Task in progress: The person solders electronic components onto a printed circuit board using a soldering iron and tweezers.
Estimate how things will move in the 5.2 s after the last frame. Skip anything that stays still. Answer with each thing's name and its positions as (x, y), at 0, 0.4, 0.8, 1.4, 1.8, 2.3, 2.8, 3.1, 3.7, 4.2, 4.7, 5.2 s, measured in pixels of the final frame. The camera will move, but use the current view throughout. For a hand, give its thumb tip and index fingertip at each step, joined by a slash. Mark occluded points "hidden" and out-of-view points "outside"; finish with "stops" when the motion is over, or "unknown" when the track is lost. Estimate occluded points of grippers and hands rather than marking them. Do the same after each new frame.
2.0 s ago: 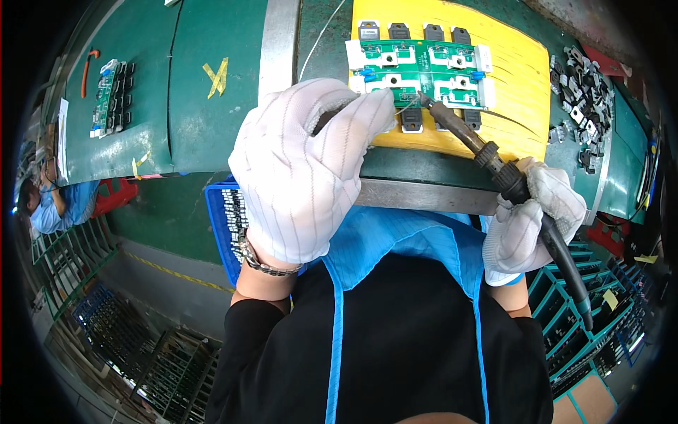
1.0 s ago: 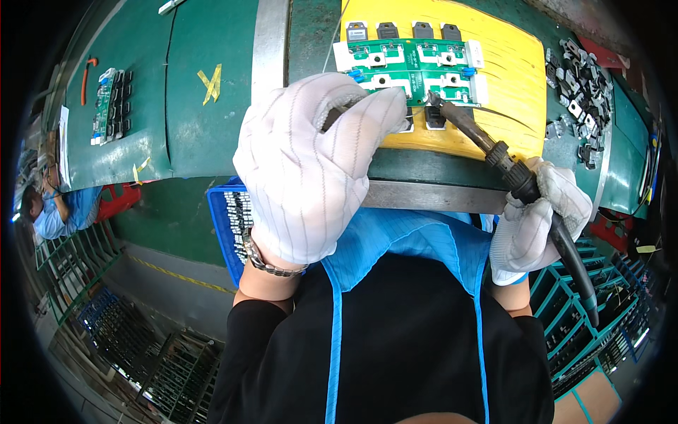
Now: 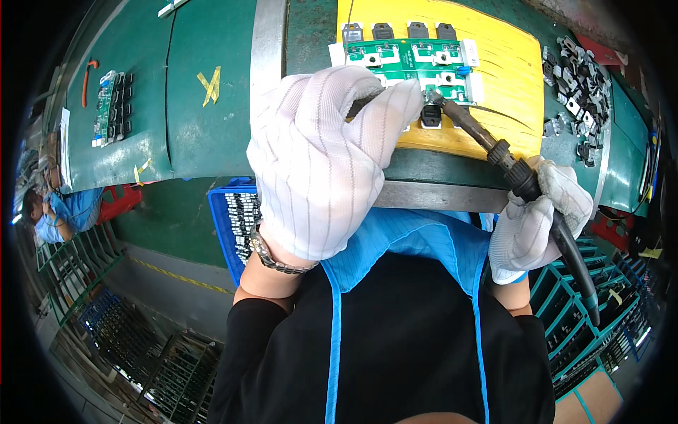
soldering iron: (516, 174) (520, 175) (518, 174) (565, 166) (536, 124) (541, 94) (541, 94) (576, 126) (526, 191) (523, 186) (535, 195) (521, 197)
solder wire: (366, 91) (368, 89) (394, 99) (385, 103) (380, 107) (385, 107) (386, 107) (390, 106) (375, 83) (377, 81) (421, 96) (394, 86)
left hand: (381, 109)/(407, 87) (384, 109)/(407, 88) (397, 159)/(437, 147) (390, 160)/(421, 146) (389, 163)/(415, 149) (402, 170)/(417, 133) (399, 166)/(410, 145) (395, 165)/(415, 151) (388, 106)/(408, 88) (395, 105)/(412, 86) (418, 154)/(451, 134) (408, 118)/(434, 99)
right hand: (528, 195)/(544, 177) (530, 200)/(550, 183) (526, 197)/(546, 178) (575, 190)/(583, 163) (566, 150)/(559, 114) (578, 111)/(582, 87) (572, 117)/(566, 100) (599, 151)/(595, 114) (535, 213)/(546, 197) (527, 209)/(546, 191) (537, 225)/(555, 206) (517, 224)/(542, 215)

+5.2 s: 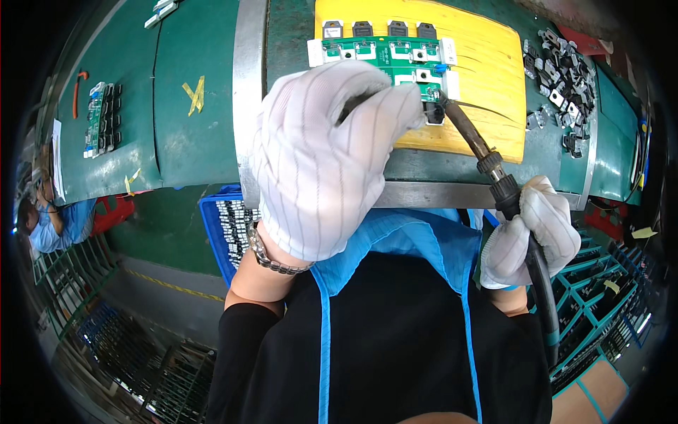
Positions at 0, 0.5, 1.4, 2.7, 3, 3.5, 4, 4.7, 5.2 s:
soldering iron: (504, 191) (495, 188) (492, 191) (523, 192) (579, 179) (652, 163) (629, 118) hidden hidden
solder wire: (371, 87) (370, 72) (384, 60) (313, 53) (245, 61) hidden hidden hidden hidden
green circuit board with eight transistors: (383, 68) (383, 68) (383, 68) (383, 68) (383, 68) (377, 72) (384, 70) outside (79, 113)
left hand: (386, 118)/(410, 97) (392, 104)/(410, 79) (387, 95)/(419, 74) (290, 82)/(322, 47) (228, 83)/(234, 34) (312, 111)/(322, 22) (342, 118)/(317, 24) (153, 103)/(225, 46) (82, 143)/(67, 137)
right hand: (503, 218)/(527, 207) (494, 216)/(506, 198) (500, 222)/(513, 202) (527, 229)/(545, 209) (588, 196)/(584, 187) (655, 182)/(653, 160) (628, 109)/(617, 90) (584, 147)/(578, 113) (563, 141)/(546, 114)

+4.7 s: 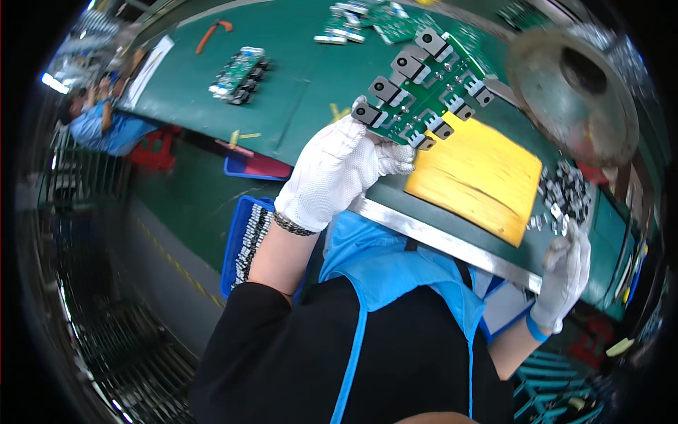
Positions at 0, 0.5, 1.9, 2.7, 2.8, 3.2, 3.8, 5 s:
green circuit board with eight transistors: (424, 90) (232, 54) (236, 68) stops
yellow pad: (475, 176) (475, 176) (475, 176) (516, 128) (530, 104) (491, 114) stops
green circuit board: hidden (404, 28) (384, 75) (456, 89) (441, 97) (473, 188) hidden (497, 199)
left hand: (352, 109)/(394, 108) (218, 77)/(209, 62) (315, 66)/(334, 61) (409, 126)/(409, 106) (392, 127)/(389, 100) (450, 208)/(455, 185) (515, 223)/(529, 200) (490, 177)/(491, 162)
right hand: (567, 245)/(569, 222) (552, 239)/(546, 221) (517, 235)/(542, 209) (551, 202)/(568, 172) (559, 182)/(566, 164) (577, 184)/(588, 169) (540, 221)/(552, 207) (525, 215)/(532, 203)

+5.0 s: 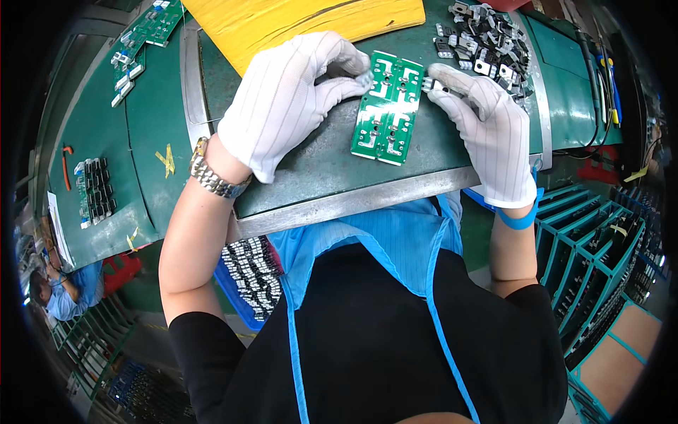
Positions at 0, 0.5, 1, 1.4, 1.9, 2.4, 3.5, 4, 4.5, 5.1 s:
black transistor with metal tab: (435, 85) (425, 77) (418, 77) stops
black transistor with metal tab: (362, 78) (373, 89) (379, 93) (383, 103) (395, 117) (396, 104) (357, 69) (353, 70) stops
black transistor with metal tab: hidden hidden hidden hidden hidden hidden hidden hidden (448, 71) (444, 91)
left hand: (360, 85)/(350, 66) (367, 99)/(350, 85) (373, 109)/(341, 97) (366, 125)/(355, 121) (362, 110)/(396, 50) (363, 110)/(372, 90) (353, 81)/(361, 51) (336, 84)/(351, 63) (332, 83)/(350, 67) (330, 81)/(347, 67)
right hand: (442, 98)/(443, 77) (431, 90)/(431, 65) (425, 89)/(427, 58) (392, 114)/(397, 101) (410, 123)/(414, 112) (411, 116)/(414, 101) (454, 52)/(441, 20) (474, 61)/(460, 33) (462, 85)/(455, 69) (449, 109)/(458, 90)

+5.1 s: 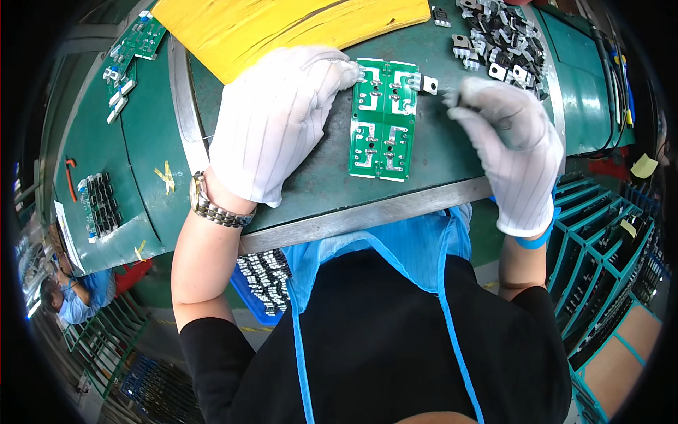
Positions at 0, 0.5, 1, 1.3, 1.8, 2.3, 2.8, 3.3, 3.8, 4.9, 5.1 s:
black transistor with metal tab: (453, 99) (421, 107) stops
black transistor with metal tab: hidden hidden hidden hidden (419, 41) (332, 117) (345, 99) (345, 99) (344, 96) hidden hidden
black transistor with metal tab: hidden hidden hidden hidden (482, 109) (446, 133) (421, 135) stops
left hand: (329, 88)/(346, 73) (327, 87)/(353, 71) (417, 37)/(426, 13) (430, 15)/(428, 9) (409, 45)/(398, 28) (322, 127)/(313, 113) (332, 110)/(336, 91) (327, 108)/(343, 90) (323, 109)/(346, 90) (424, 96)/(431, 42) (469, 71)/(447, 29)
right hand: (458, 116)/(468, 97) (435, 126)/(427, 107) (483, 66)/(493, 46) (463, 62)/(475, 38) (499, 119)/(511, 96) (452, 144)/(461, 125) (431, 148)/(429, 128) (425, 149)/(422, 130) (427, 152)/(423, 131) (515, 106)/(536, 91) (506, 99)/(526, 79)

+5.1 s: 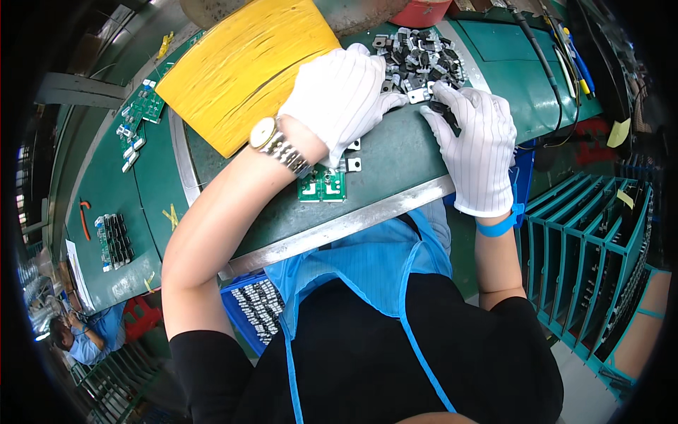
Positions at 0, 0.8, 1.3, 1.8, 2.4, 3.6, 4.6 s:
black transistor with metal tab: hidden (364, 73) (285, 170) (287, 160) (299, 162) stops
black transistor with metal tab: (436, 108) (427, 142) (399, 158) (350, 184) stops
black transistor with metal tab: hidden (354, 96) (273, 183) hidden hidden (295, 175) (295, 188)
left hand: (396, 100)/(373, 70) (356, 77)/(365, 55) (275, 168)/(276, 166) (290, 170)/(285, 145) (296, 172)/(293, 149) (293, 179)/(290, 156) (290, 202)/(289, 188)
right hand: (435, 113)/(445, 90) (430, 152)/(434, 131) (422, 166)/(407, 154) (374, 191)/(360, 182) (376, 191)/(358, 181) (401, 180)/(382, 167) (399, 151)/(407, 117)

